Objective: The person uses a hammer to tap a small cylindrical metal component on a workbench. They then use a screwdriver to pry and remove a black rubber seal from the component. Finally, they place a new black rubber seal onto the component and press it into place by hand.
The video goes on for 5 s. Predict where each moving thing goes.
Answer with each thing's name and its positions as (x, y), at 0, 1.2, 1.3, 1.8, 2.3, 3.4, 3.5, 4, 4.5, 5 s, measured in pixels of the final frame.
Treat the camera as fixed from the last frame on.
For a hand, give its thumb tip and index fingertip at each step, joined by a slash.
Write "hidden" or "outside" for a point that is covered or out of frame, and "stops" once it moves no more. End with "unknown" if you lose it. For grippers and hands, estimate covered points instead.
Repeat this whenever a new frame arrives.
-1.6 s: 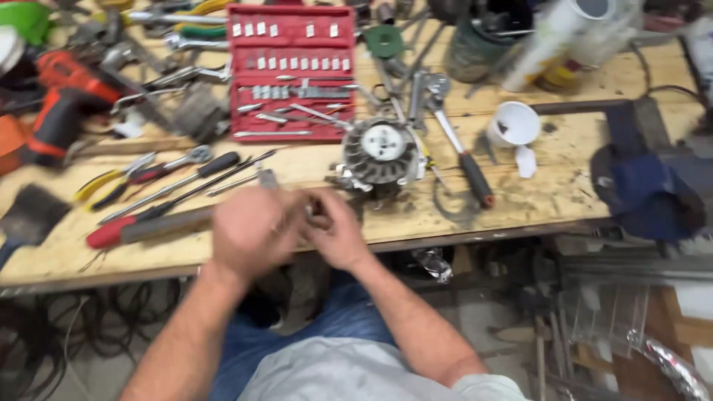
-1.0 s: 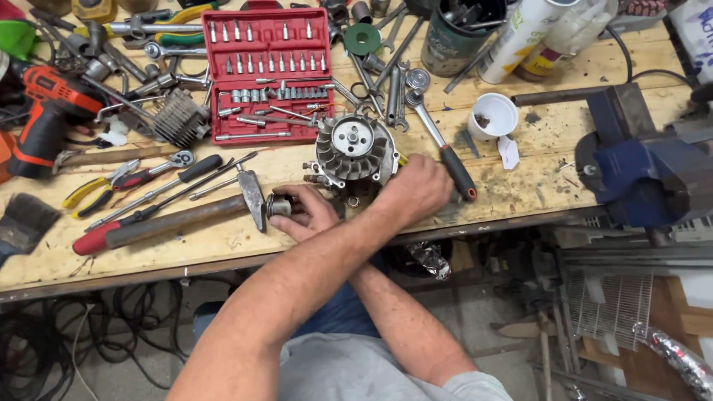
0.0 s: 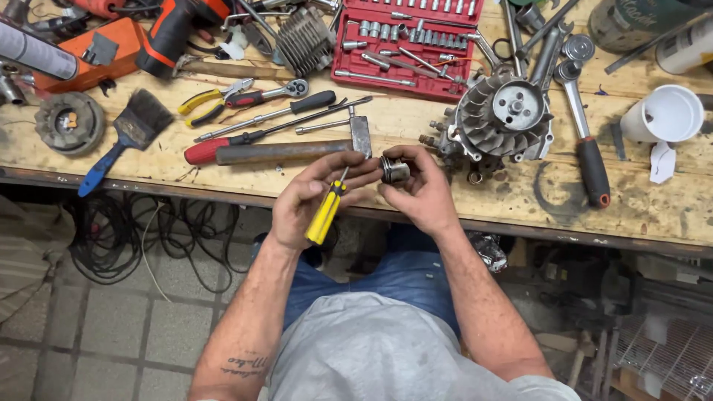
left hand: (321, 189)/(360, 155) (358, 197)/(375, 183) (359, 197)/(375, 185) (355, 194)/(380, 185) (353, 195)/(381, 179) (358, 191)/(380, 182) stops

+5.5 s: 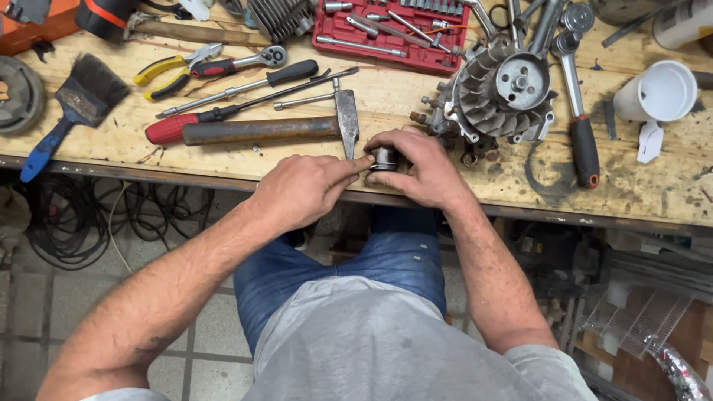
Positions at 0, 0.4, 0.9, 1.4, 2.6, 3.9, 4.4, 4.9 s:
small metal piston with rings: (383, 159) (384, 156) (385, 158) (385, 159) (386, 148) (382, 134) (384, 130) (390, 106)
left hand: (350, 175)/(365, 166) (349, 174)/(365, 163) (349, 176)/(365, 163) (345, 174)/(367, 159) (300, 158)/(309, 135) (304, 114)/(298, 90) (363, 138)/(364, 107) (347, 143)/(346, 108)
right hand: (370, 179)/(370, 145) (369, 177)/(372, 142) (369, 177)/(370, 144) (369, 177)/(369, 144) (372, 166)/(373, 130) (376, 153)/(379, 110) (375, 145)/(377, 110) (386, 126)/(384, 89)

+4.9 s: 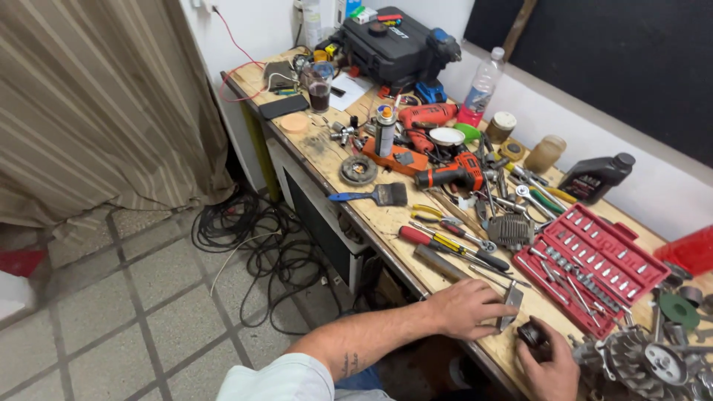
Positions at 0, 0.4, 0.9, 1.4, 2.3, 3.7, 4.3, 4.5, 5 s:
small metal piston with rings: (534, 336) (532, 326) (426, 248) (386, 144) (397, 128) (400, 121) stops
round peach-colored pad: (294, 123) (294, 123) (294, 123) (294, 123) (294, 123) (281, 121) (264, 113) (271, 120) (294, 134)
left hand: (494, 329)/(514, 308) (481, 304)/(496, 287) (378, 197)/(377, 178) (326, 139)/(323, 126) (325, 151)/(321, 129) (292, 133)/(273, 112) (272, 116)/(251, 97) (276, 118)/(258, 97) (276, 137)/(269, 115)
right hand: (520, 346)/(536, 323) (520, 333)/(535, 314) (417, 259)/(427, 237) (377, 153)/(389, 136) (382, 132)/(392, 120) (388, 125)/(398, 113) stops

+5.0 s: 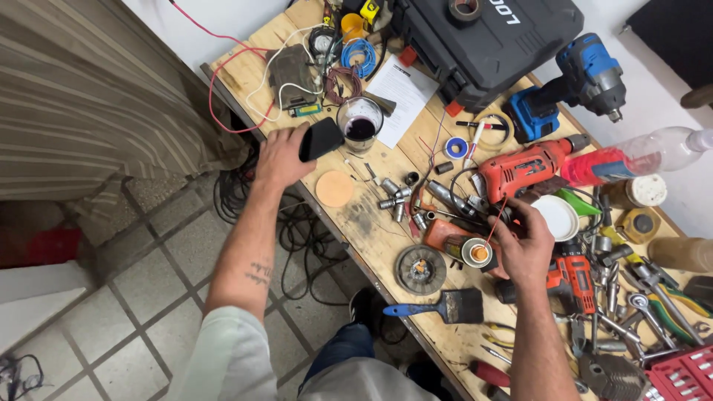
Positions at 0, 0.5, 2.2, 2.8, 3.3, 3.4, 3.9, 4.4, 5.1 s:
small metal piston with rings: (514, 221) (512, 215) outside outside outside outside outside outside outside
black smartphone: (315, 141) (289, 148) hidden hidden hidden hidden hidden hidden hidden
thin gray metal blade: hidden (326, 136) hidden outside outside outside outside hidden hidden
left hand: (316, 164)/(306, 125) (305, 169)/(274, 140) unknown
right hand: (490, 219)/(512, 201) (490, 217)/(509, 199) outside outside outside outside outside outside outside

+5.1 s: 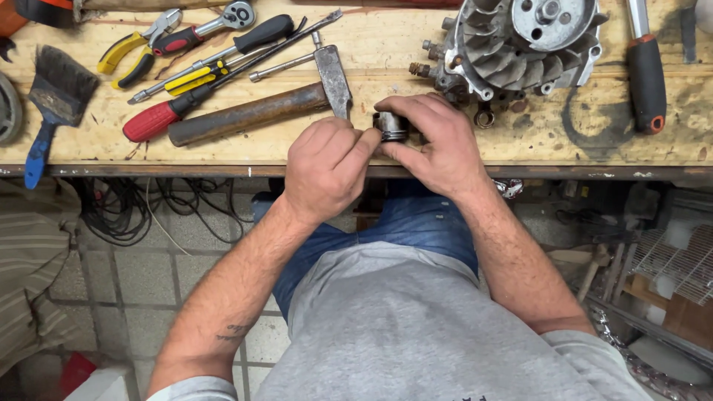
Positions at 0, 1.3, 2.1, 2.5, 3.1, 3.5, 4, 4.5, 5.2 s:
thin gray metal blade: hidden hidden hidden (347, 140) (340, 145) (351, 140) (364, 133) (354, 115) (351, 127)
left hand: (374, 140)/(379, 132) (375, 134)/(373, 130) (380, 136)/(379, 132) (381, 135)/(381, 138) (376, 129)/(374, 141) (370, 143)/(373, 134) (363, 134)/(367, 126) (355, 120)/(357, 106) (370, 142)/(367, 115)

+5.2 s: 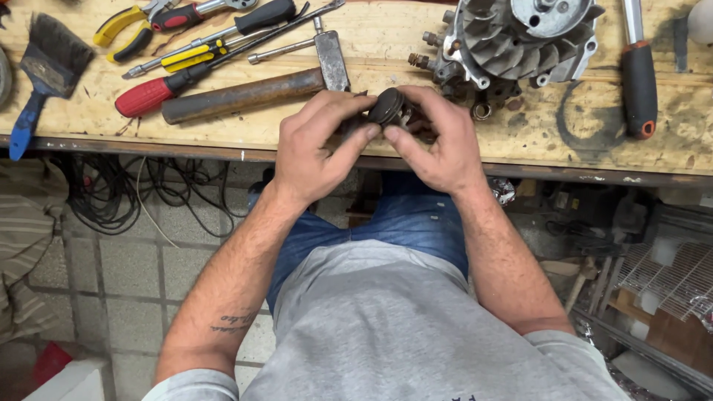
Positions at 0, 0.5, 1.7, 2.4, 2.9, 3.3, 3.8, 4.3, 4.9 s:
small metal piston with rings: (389, 108) (383, 115) (377, 106) (377, 106) (376, 106) stops
thin gray metal blade: (356, 111) (354, 121) (339, 113) (331, 119) hidden hidden hidden hidden hidden
left hand: (374, 128)/(373, 100) (373, 134)/(373, 96) (347, 108)/(351, 94) (349, 109)/(351, 98) (348, 110)/(351, 108) (348, 109)/(345, 115) (343, 113)/(346, 112) (342, 118)/(343, 116) (338, 126)/(344, 115)
right hand: (388, 131)/(394, 95) (381, 141)/(387, 95) (367, 120)/(386, 95) (364, 119)/(385, 97) (365, 119)/(385, 99) (360, 122)/(385, 100) stops

